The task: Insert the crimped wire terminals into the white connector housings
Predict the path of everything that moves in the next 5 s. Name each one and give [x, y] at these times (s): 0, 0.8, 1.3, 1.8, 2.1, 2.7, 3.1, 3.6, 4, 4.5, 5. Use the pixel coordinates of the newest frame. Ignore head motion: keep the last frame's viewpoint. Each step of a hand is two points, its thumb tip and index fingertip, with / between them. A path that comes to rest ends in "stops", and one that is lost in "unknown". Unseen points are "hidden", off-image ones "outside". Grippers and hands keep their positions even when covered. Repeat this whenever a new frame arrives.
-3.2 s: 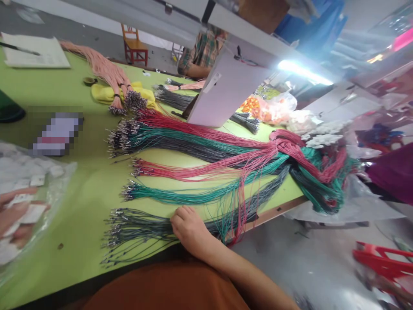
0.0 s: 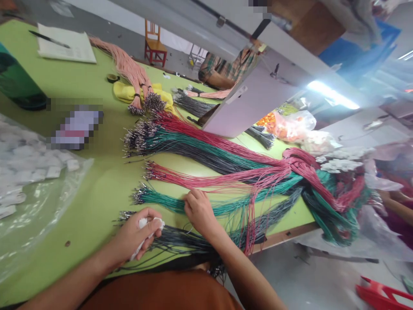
green crimped wire: hidden [179, 201] [182, 216] [171, 215] [170, 220] [166, 221] [183, 227] [184, 227] [184, 228] hidden hidden
red crimped wire: hidden hidden hidden hidden hidden hidden [190, 183] [220, 182] [194, 186] [172, 215] [171, 218]
right hand: [189, 199]/[185, 201] [180, 199]/[177, 201] [184, 217]/[180, 219] [175, 214]/[172, 219] [176, 217]/[172, 223] [168, 220]/[166, 227] [190, 183]/[188, 188] [223, 180]/[220, 181] [194, 187]/[189, 191] [176, 214]/[173, 216] [178, 217]/[175, 222]

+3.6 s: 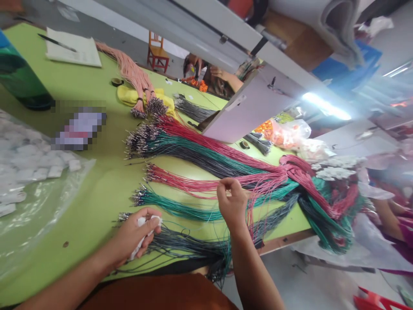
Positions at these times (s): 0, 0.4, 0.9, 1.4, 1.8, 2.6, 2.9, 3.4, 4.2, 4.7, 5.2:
handful of white connector housings: [144, 231] [143, 231] [143, 230] [143, 231] [143, 230] [128, 226] [129, 224] [125, 216] [138, 227] [139, 229] [142, 228]
red crimped wire: [218, 186] [194, 189] [171, 218] [170, 221] [167, 221] hidden hidden hidden hidden hidden hidden
gray crimped wire: hidden hidden hidden hidden hidden hidden hidden [173, 235] [170, 216] [163, 221] [162, 224]
left hand: [161, 217]/[160, 216] [161, 216]/[159, 216] [161, 217]/[159, 215] [160, 217]/[159, 215] [161, 215]/[160, 218] [145, 213]/[145, 204] [144, 210]/[143, 202] [140, 198]/[140, 196] [153, 212]/[155, 210] [155, 212]/[155, 210] [159, 218]/[156, 215]
right hand: [221, 184]/[218, 185] [193, 191]/[188, 194] [175, 217]/[172, 219] [176, 220]/[174, 225] [173, 217]/[170, 224] [221, 261]/[219, 274] [181, 239]/[178, 244] [177, 237]/[174, 242] [174, 217]/[170, 218] [169, 219]/[165, 228] [164, 224]/[163, 231]

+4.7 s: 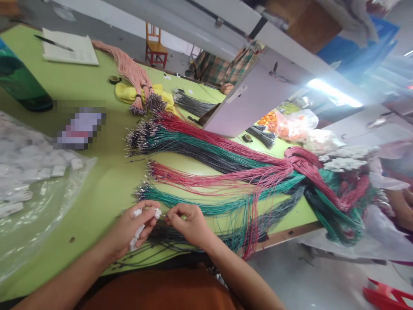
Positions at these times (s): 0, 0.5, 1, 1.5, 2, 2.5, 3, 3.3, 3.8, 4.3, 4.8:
gray crimped wire: [166, 216] [164, 219] [179, 225] [180, 225] hidden hidden hidden hidden hidden hidden hidden
green crimped wire: hidden hidden [180, 202] [169, 206] [171, 215] [164, 219] [181, 219] [181, 217] hidden hidden hidden
red crimped wire: hidden hidden hidden hidden hidden hidden hidden [191, 180] [172, 210] [171, 215] [171, 216]
left hand: [157, 207]/[158, 206] [161, 213]/[159, 211] [163, 215]/[161, 213] [164, 216]/[163, 215] [161, 212]/[160, 211] [162, 215]/[160, 212] [161, 213]/[160, 211] stops
right hand: [172, 214]/[168, 222] [167, 219]/[166, 226] [186, 201]/[182, 206] [170, 208]/[167, 210] [176, 212]/[174, 219] [167, 215]/[167, 223] [178, 196]/[176, 201] [192, 182]/[188, 184] [176, 210]/[174, 214] [178, 213]/[175, 220] [177, 214]/[174, 221]

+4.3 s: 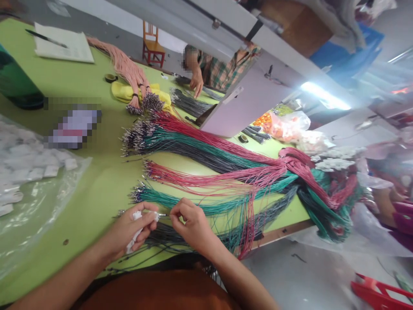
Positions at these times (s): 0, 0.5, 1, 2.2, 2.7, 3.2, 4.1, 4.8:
handful of white connector housings: [139, 224] [140, 222] [142, 224] [123, 208] [122, 209] [144, 224] [152, 218] [153, 220]
gray crimped wire: hidden hidden hidden [175, 228] [170, 280] [169, 213] [161, 219] [177, 229]
left hand: [157, 212]/[156, 210] [157, 210]/[157, 210] [159, 213]/[158, 212] [132, 191]/[134, 187] [131, 191]/[131, 189] [156, 210]/[157, 210] [160, 215]/[158, 215] [161, 215]/[159, 216]
right hand: [175, 213]/[171, 219] [173, 214]/[171, 221] [169, 216]/[167, 222] [178, 225]/[176, 231] [178, 271]/[178, 276] [173, 215]/[170, 218] [165, 220]/[163, 226] [181, 198]/[178, 202]

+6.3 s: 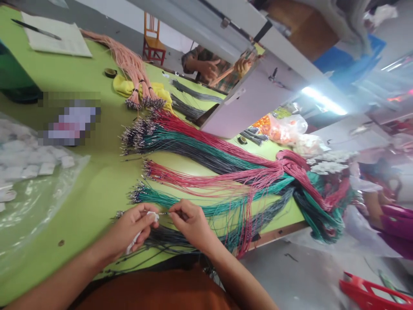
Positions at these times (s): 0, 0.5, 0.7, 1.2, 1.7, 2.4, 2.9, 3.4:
handful of white connector housings: [148, 220] [150, 220] [152, 222] [151, 220] [151, 220] [150, 221] [155, 223] [158, 223]
green crimped wire: [168, 213] [166, 219] [162, 221] [178, 222] [179, 223] hidden hidden hidden
red crimped wire: hidden hidden hidden hidden [192, 196] [167, 217] [164, 220] [166, 223]
left hand: [158, 212]/[157, 212] [159, 214]/[158, 214] [160, 216]/[158, 217] [158, 214]/[157, 214] [159, 214]/[158, 214] [160, 212]/[158, 213] [165, 217]/[161, 220] [167, 222]/[162, 220]
right hand: [173, 212]/[170, 216] [170, 217]/[167, 225] [167, 218]/[164, 226] [179, 197]/[178, 203] [191, 198]/[187, 202] [171, 215]/[170, 221] [166, 219]/[163, 223] [168, 222]/[166, 226]

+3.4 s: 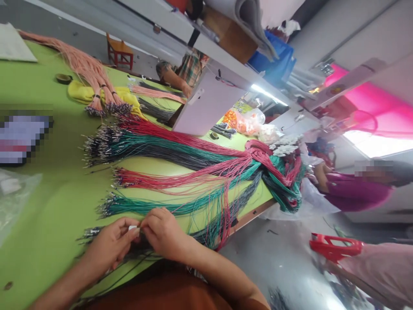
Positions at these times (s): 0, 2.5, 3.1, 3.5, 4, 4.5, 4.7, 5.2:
handful of white connector housings: [133, 230] [79, 241] [85, 239] [91, 225] [126, 224] [127, 224] [128, 225] [130, 228]
gray crimped wire: hidden hidden [160, 234] [154, 280] [146, 218] [145, 222] [143, 224] [138, 228]
left hand: [141, 226]/[138, 226] [95, 214]/[99, 202] [98, 221]/[99, 208] [104, 207]/[101, 201] [133, 222]/[134, 218] [128, 221]/[134, 214] [131, 222]/[134, 217] [136, 224]/[136, 222]
right hand: [143, 226]/[142, 231] [204, 251]/[178, 248] [163, 229]/[161, 235] [160, 277]/[161, 278] [151, 218]/[148, 221] [151, 220]/[146, 226] [149, 222]/[145, 229] [142, 225]/[138, 232]

